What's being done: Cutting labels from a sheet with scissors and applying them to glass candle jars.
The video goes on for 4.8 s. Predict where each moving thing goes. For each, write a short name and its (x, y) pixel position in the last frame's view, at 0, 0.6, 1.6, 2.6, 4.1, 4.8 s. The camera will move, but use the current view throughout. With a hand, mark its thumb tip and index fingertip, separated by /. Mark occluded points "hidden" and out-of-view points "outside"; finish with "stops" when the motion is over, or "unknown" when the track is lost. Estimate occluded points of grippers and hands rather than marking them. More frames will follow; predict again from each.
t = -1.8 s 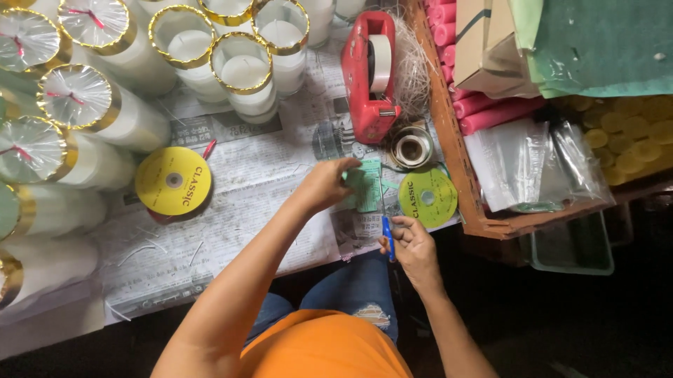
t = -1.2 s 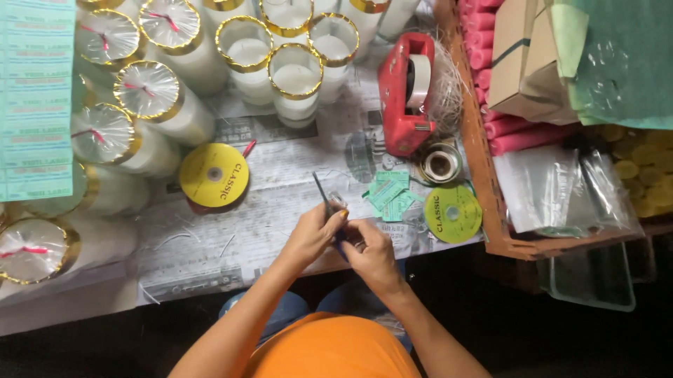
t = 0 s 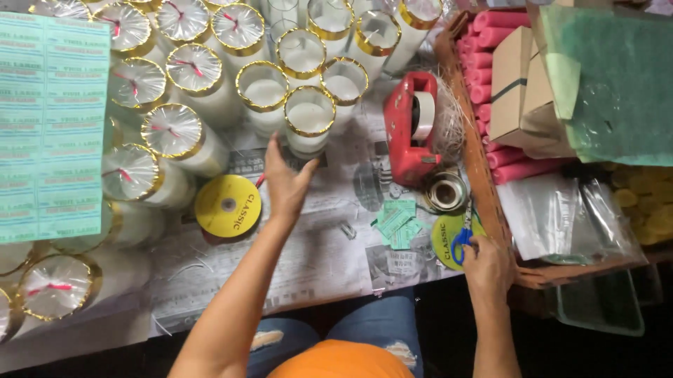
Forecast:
blue-handled scissors: (464, 236) (466, 228) (465, 260) stops
gold-rimmed glass candle jar: (308, 123) (301, 136) (323, 171) (324, 196) (324, 193) (321, 191)
small green paper label: hidden hidden (396, 212) (330, 223) (329, 219) (329, 217)
left hand: (314, 162)/(275, 133) (324, 158)/(283, 134) (343, 205)/(308, 161) (331, 224)/(320, 186) (335, 222)/(319, 189) (338, 217)/(317, 189)
right hand: (466, 246)/(471, 239) (449, 225)/(446, 221) (412, 220)/(413, 212) (347, 221)/(352, 223) (408, 181)/(409, 181) (344, 211)/(359, 212)

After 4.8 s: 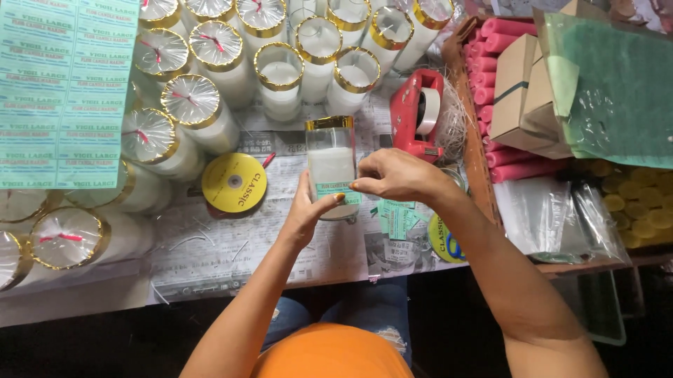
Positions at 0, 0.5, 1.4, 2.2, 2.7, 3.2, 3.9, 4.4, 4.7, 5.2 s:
gold-rimmed glass candle jar: (332, 168) (330, 160) (323, 152) (311, 155) (309, 158) (303, 158) (297, 158) (302, 161) stops
small green paper label: (338, 194) (329, 185) (339, 174) (350, 165) (351, 163) (346, 163) (339, 161) (341, 167) stops
strip of clear tape: hidden hidden (429, 145) (360, 172) (353, 175) (354, 172) (347, 173) (350, 175) (350, 175) (342, 175)
left hand: (347, 194)/(327, 169) (332, 182)/(329, 165) (331, 179)/(325, 153) (356, 186)/(329, 147) (352, 190)/(331, 152) (344, 187)/(324, 155) (340, 184)/(319, 150) (341, 188)/(323, 158) stops
right hand: (353, 188)/(367, 191) (359, 187)/(371, 179) (437, 164)/(436, 162) (358, 179)/(356, 189) (346, 183)/(353, 199) (355, 178)/(351, 186) (345, 182)/(348, 193) (350, 183)/(349, 186) (349, 181)/(352, 188) (340, 179)/(345, 192)

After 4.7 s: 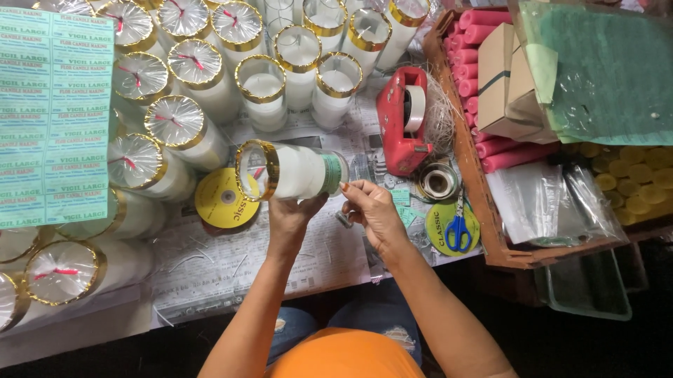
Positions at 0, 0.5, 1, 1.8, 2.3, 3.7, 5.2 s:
gold-rimmed glass candle jar: (291, 171) (289, 173) (283, 174) (299, 156) (317, 151) stops
roll of picture stickers: (437, 183) (437, 183) (437, 183) (437, 183) (439, 175) (455, 179) (436, 197)
strip of clear tape: (341, 180) (332, 180) (324, 183) hidden hidden hidden hidden
left hand: (332, 195)/(310, 165) (331, 195)/(309, 166) (327, 195)/(307, 170) (325, 185)/(288, 145) (337, 177)/(298, 135) (439, 214)/(431, 203) (429, 213)/(430, 189)
right hand: (340, 185)/(344, 192) (331, 185)/(337, 197) (320, 183)/(331, 197) (407, 190)/(406, 189) (425, 189)/(432, 188) (474, 178)/(469, 185) (438, 211)/(442, 197)

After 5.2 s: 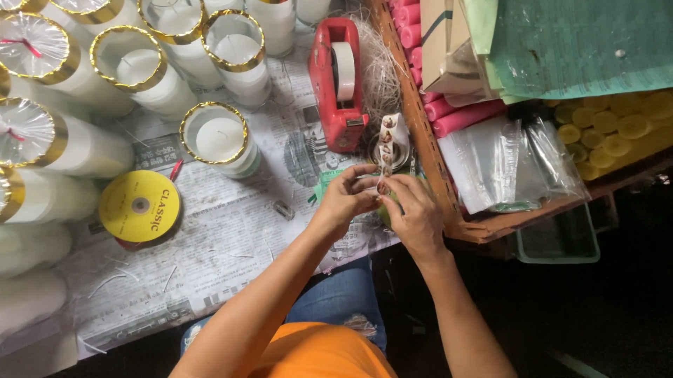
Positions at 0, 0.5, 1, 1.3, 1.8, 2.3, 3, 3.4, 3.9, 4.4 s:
gold-rimmed glass candle jar: (222, 142) (222, 142) (222, 142) (222, 142) (222, 142) (222, 142) (222, 142) (257, 176) (234, 204) (221, 203)
small green paper label: (250, 166) (250, 166) (250, 166) (250, 166) (250, 166) hidden hidden (271, 202) (251, 233) (237, 236)
roll of picture stickers: (376, 181) (378, 177) (385, 169) (385, 167) (383, 158) (389, 153) stops
small oval sticker: hidden hidden hidden hidden (424, 176) (339, 194) (300, 193) (272, 180) (235, 194) (239, 191)
left hand: (375, 196)/(375, 167) (384, 188)/(368, 146) (388, 187)/(381, 144) (392, 185)/(375, 145) (377, 180)/(379, 157) (315, 208)/(326, 184) (239, 187)/(182, 132) (220, 141)/(244, 128) (195, 163)/(231, 152) (181, 178)/(205, 147)
right hand: (381, 195)/(383, 179) (392, 189)/(392, 177) (409, 188)/(402, 181) (402, 191)/(402, 182) (434, 186)/(431, 181) (344, 199)/(337, 189) (310, 198)/(310, 193) (285, 180)/(279, 176) (237, 190)/(241, 191) (240, 192)/(259, 179)

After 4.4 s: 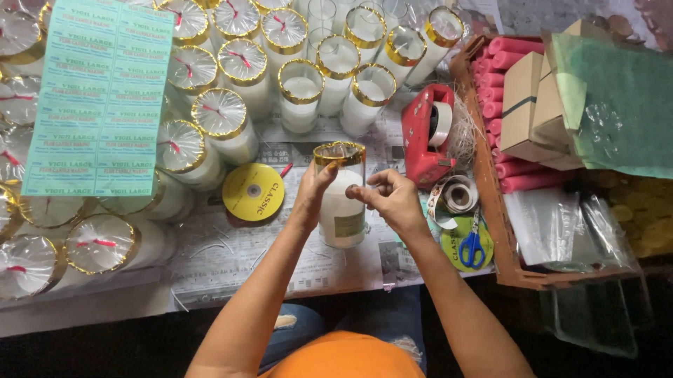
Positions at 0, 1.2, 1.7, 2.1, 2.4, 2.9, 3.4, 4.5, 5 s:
gold-rimmed glass candle jar: (342, 195) (345, 157) stops
small green paper label: (349, 224) hidden (330, 186) stops
clear plastic bag: hidden (590, 223) (604, 224) (660, 220) (650, 217) (573, 227) (636, 227) (473, 206) (405, 197)
left hand: (340, 164)/(343, 150) (312, 192)/(309, 170) (297, 197)/(294, 182) (311, 218)/(314, 209) (327, 230)/(329, 219) (333, 233)/(334, 224) (331, 231)/(331, 221) (349, 217)/(358, 195) (340, 205)/(344, 202)
right hand: (356, 191)/(368, 185) (585, 234)/(581, 234) (601, 230)/(591, 236) outside outside (554, 230)/(570, 223) outside (483, 182)/(470, 190) (446, 183)/(445, 185)

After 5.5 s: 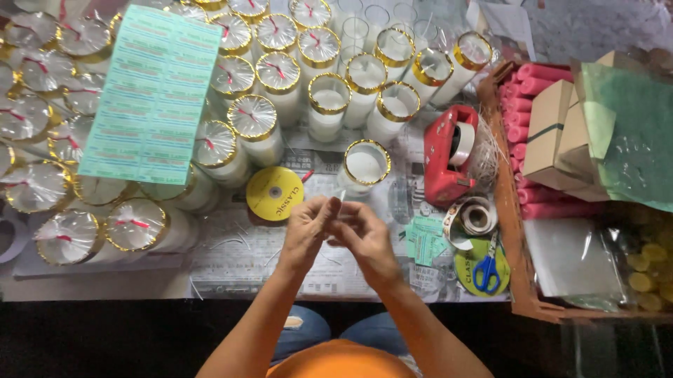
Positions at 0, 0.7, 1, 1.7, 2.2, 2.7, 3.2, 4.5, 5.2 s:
gold-rimmed glass candle jar: (363, 169) (363, 169) (363, 169) (363, 169) (363, 169) (363, 169) (381, 179) (372, 161) (367, 162)
clear plastic bag: (339, 210) (294, 182) (301, 170) (309, 169) (308, 179) (312, 155) (335, 156) (354, 173) (364, 175)
left hand: (335, 197)/(329, 218) (300, 191)/(300, 200) (295, 203)/(270, 207) (302, 188)/(297, 176) (287, 169)/(283, 167) (275, 160)/(296, 150) (306, 183)/(311, 159) (347, 175)/(349, 146) (342, 155)/(336, 143)
right hand: (339, 227)/(343, 205) (299, 173)/(304, 148) (323, 149)/(328, 118) (319, 170)/(333, 160) (339, 201)/(334, 189) (367, 169)/(377, 123) (384, 189)/(411, 150) (350, 165)/(381, 132) (391, 160)/(389, 161)

